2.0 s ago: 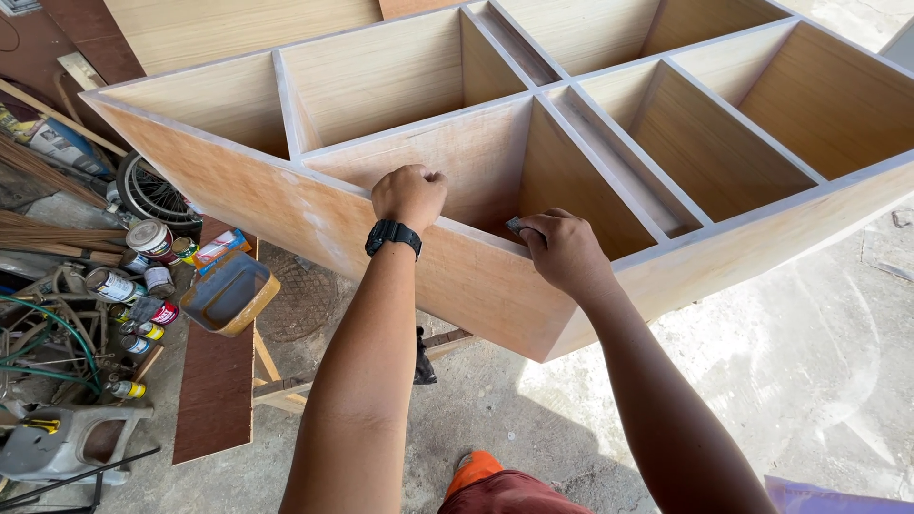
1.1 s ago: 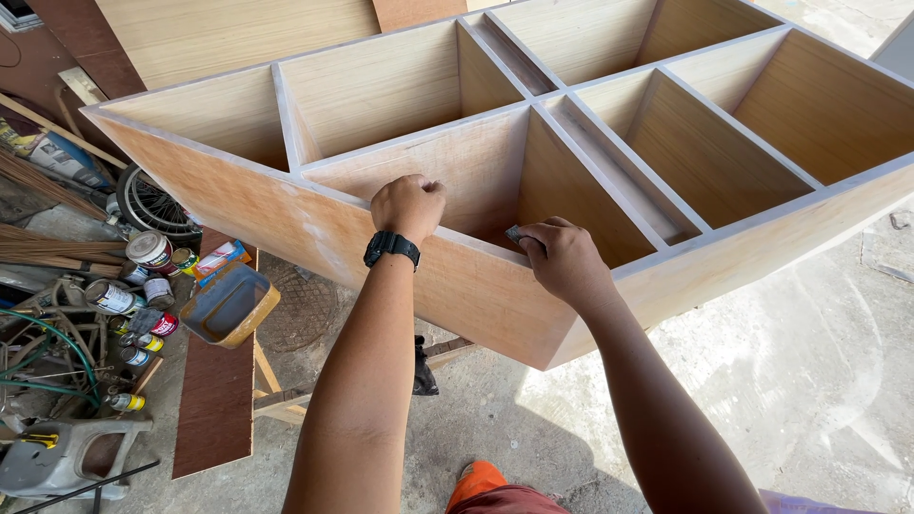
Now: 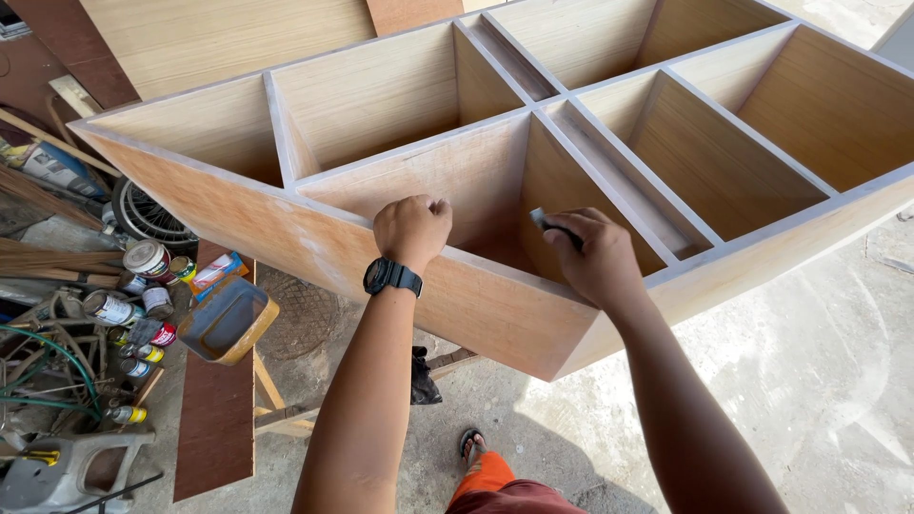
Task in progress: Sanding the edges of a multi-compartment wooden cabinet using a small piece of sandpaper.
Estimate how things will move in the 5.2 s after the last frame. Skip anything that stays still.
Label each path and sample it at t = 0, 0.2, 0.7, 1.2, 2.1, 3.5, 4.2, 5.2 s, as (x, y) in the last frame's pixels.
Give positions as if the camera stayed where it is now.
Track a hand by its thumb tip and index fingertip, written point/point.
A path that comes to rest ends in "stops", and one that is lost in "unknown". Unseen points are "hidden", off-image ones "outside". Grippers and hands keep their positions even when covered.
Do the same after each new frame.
small folded gray sandpaper: (541, 220) (583, 172) (598, 182) (542, 127) (585, 162) (583, 174) (606, 201) (621, 219)
left hand: (445, 205)/(436, 214) (454, 211)/(443, 221) (472, 219)/(464, 213) (470, 211)/(456, 208) (472, 217)/(457, 210) (530, 235)/(510, 231) stops
right hand: (550, 234)/(544, 219) (592, 188)/(584, 177) (609, 200)/(607, 194) (548, 134)/(547, 139) (596, 172)/(586, 173) (597, 189)/(590, 187) (626, 214)/(616, 217) (645, 234)/(629, 234)

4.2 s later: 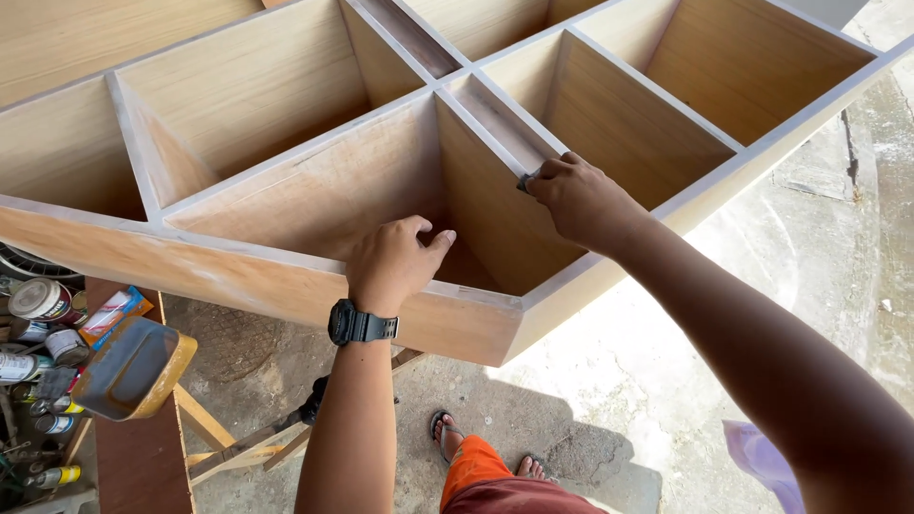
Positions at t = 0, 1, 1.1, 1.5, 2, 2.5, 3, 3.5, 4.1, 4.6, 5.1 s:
small folded gray sandpaper: (524, 184) (541, 203) (531, 189) (563, 224) (562, 226) (580, 241) (605, 242) (635, 230) (571, 254) (542, 276) (631, 224)
right hand: (546, 197)/(537, 201) (568, 216)/(552, 217) (560, 200)/(538, 201) (586, 243)/(571, 238) (594, 245)/(571, 241) (610, 265)/(590, 264) (616, 266)/(602, 263) (649, 250)/(631, 241) (581, 272)/(569, 265) (547, 299)/(534, 293) (635, 247)/(621, 235)

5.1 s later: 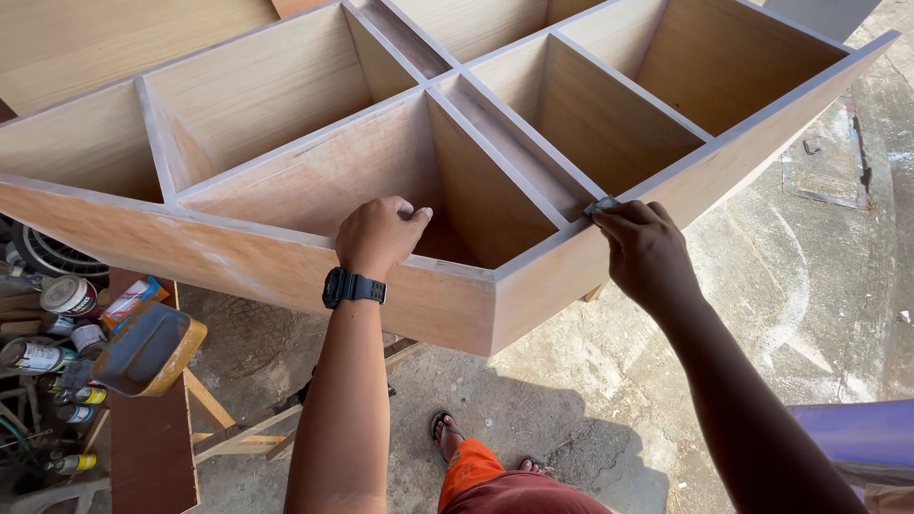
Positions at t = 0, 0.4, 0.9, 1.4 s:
small folded gray sandpaper: (600, 207) (591, 182) (572, 167) (576, 169)
right hand: (604, 228)/(591, 217) (602, 195)/(589, 191) (579, 185)/(575, 185) (596, 190)/(589, 193)

